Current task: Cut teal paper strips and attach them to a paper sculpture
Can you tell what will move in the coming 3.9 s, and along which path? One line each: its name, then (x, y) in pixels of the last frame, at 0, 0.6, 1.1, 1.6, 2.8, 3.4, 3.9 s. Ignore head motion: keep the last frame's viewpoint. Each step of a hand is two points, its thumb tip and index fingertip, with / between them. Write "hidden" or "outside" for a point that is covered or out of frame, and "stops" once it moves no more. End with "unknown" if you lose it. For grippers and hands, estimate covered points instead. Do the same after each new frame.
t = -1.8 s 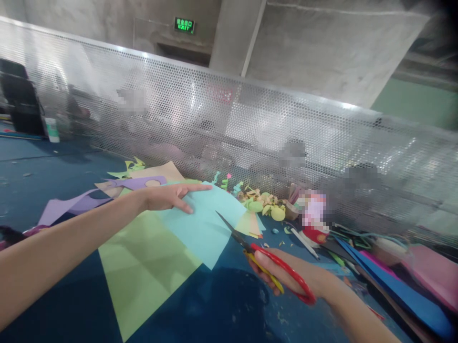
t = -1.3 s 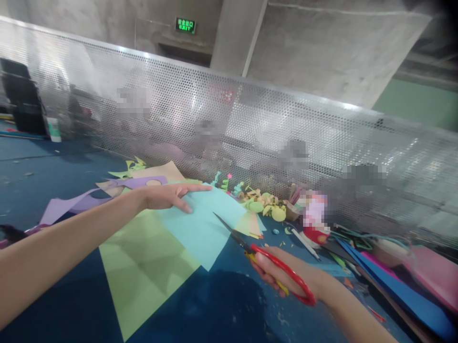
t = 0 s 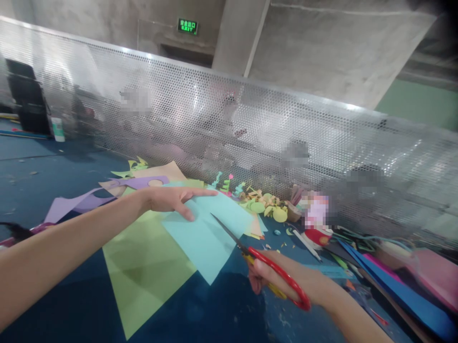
red and yellow scissors: (259, 260) (257, 260) (257, 258) (255, 263) stops
large teal paper sheet: (205, 231) (207, 234) (206, 233) (210, 247) (215, 256) (214, 255) (217, 260)
left hand: (194, 219)/(217, 193) (195, 223)/(220, 196) (195, 222)/(219, 195) (198, 234)/(225, 202) (201, 243)/(232, 209) (202, 244)/(231, 208) (203, 248)/(234, 211)
right hand: (253, 263)/(255, 290) (249, 261)/(259, 277) (249, 258)/(262, 280) (249, 264)/(248, 302) (240, 268)/(249, 290) (240, 270)/(250, 288) (241, 265)/(246, 285)

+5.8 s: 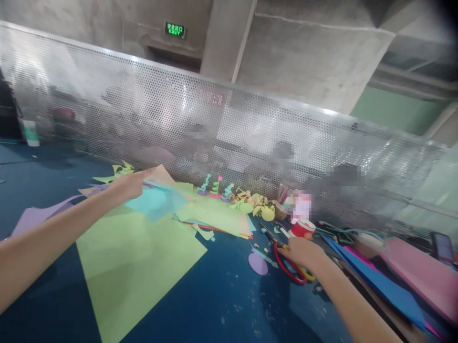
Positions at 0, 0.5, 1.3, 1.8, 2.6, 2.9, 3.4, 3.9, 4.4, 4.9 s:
small teal paper piece: (183, 189) (211, 188) (224, 232) (215, 223) (216, 226) (216, 228) (217, 229) stops
right hand: (280, 246)/(289, 249) (254, 234)/(253, 238) (242, 237)/(237, 241) (245, 233)/(240, 238) (247, 235)/(243, 243) (246, 235)/(243, 243) (246, 236)/(243, 244) (245, 236)/(243, 243) (243, 237)/(246, 246) (241, 240)/(248, 249)

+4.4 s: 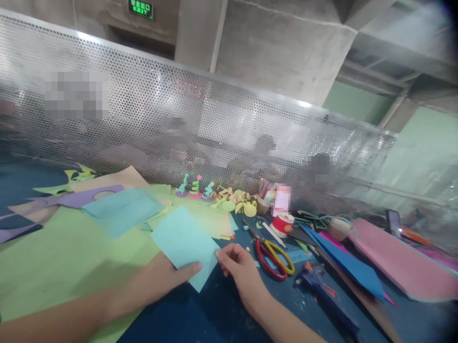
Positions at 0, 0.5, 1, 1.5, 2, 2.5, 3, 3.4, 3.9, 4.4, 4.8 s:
small teal paper piece: (186, 245) (187, 248) (187, 247) (189, 240) (193, 239) (189, 246) (196, 229) (195, 233) (199, 231) (199, 232) (202, 230)
left hand: (201, 261)/(204, 249) (201, 264)/(205, 250) (201, 261)/(207, 249) (199, 261)/(207, 246) (215, 300)/(216, 278) (207, 285)/(210, 271) (201, 267)/(199, 267) (201, 266)/(195, 281) (201, 265)/(198, 282) (205, 263)/(208, 270) (203, 262)/(207, 272)
right hand: (217, 250)/(221, 259) (214, 255)/(223, 263) (213, 255)/(223, 263) (216, 252)/(224, 259) (218, 253)/(224, 265) (206, 271)/(209, 279) (206, 260)/(206, 267) (207, 261)/(210, 271) (208, 260)/(212, 271) (210, 256)/(213, 266) (211, 255)/(215, 270)

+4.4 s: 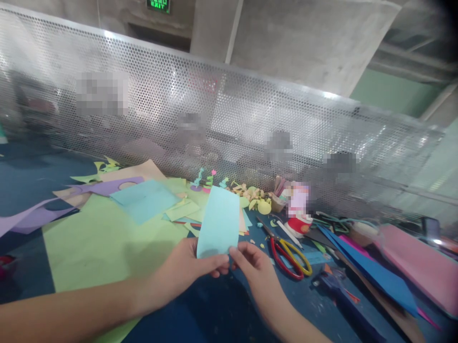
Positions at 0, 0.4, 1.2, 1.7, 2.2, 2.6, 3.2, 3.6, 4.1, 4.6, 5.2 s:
small teal paper piece: (219, 224) (222, 222) (223, 222) (225, 224) (229, 231) (229, 234) (231, 232) (229, 237) (229, 235) (231, 233) (230, 229)
left hand: (227, 254)/(228, 260) (225, 252)/(227, 263) (226, 252)/(227, 266) (225, 253)/(224, 264) (223, 245)/(226, 259) (227, 255)/(228, 266) (226, 262)/(229, 263) (229, 262)/(228, 273) (232, 264)/(228, 277) (228, 266)/(226, 271) (228, 266)/(226, 266)
right hand: (231, 248)/(233, 258) (232, 246)/(235, 262) (233, 245)/(238, 262) (234, 244)/(243, 263) (229, 248)/(228, 254) (224, 253)/(224, 258) (226, 253)/(226, 259) (225, 254)/(231, 270) (227, 251)/(232, 268) (226, 252)/(231, 268) (232, 246)/(238, 266)

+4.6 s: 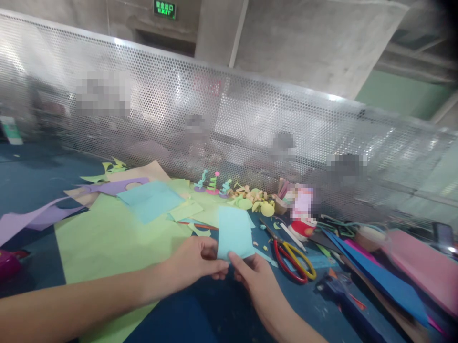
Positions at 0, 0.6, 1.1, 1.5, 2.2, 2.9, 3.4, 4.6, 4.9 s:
small teal paper piece: (235, 233) (233, 230) (230, 236) (229, 236) (228, 238) (225, 236) (226, 240) (225, 240) (223, 238)
left hand: (231, 266)/(230, 271) (231, 265)/(229, 265) (229, 253)/(228, 266) (230, 264)/(226, 275) (228, 263)/(223, 275) (222, 259)/(218, 270) (225, 264)/(218, 280) (224, 264)/(221, 276) (222, 253)/(220, 273)
right hand: (230, 252)/(234, 268) (235, 247)/(241, 266) (240, 244)/(244, 264) (237, 245)/(242, 267) (237, 245)/(239, 266) (234, 249)/(241, 266) (235, 247)/(242, 266) (236, 249)/(245, 266) (237, 247)/(237, 259)

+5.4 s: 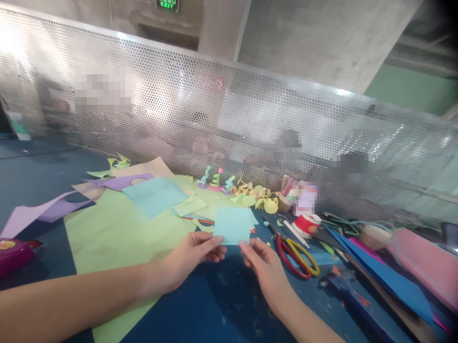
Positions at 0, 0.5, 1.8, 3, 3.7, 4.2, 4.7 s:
small teal paper piece: (233, 227) (230, 237) (229, 242) (228, 241) (228, 242) (229, 243) (228, 246)
left hand: (223, 239)/(226, 252) (229, 252)/(226, 269) (228, 252)/(227, 263) (226, 246)/(224, 261) (225, 246)/(223, 266) (228, 249)/(226, 267) (227, 245)/(225, 266)

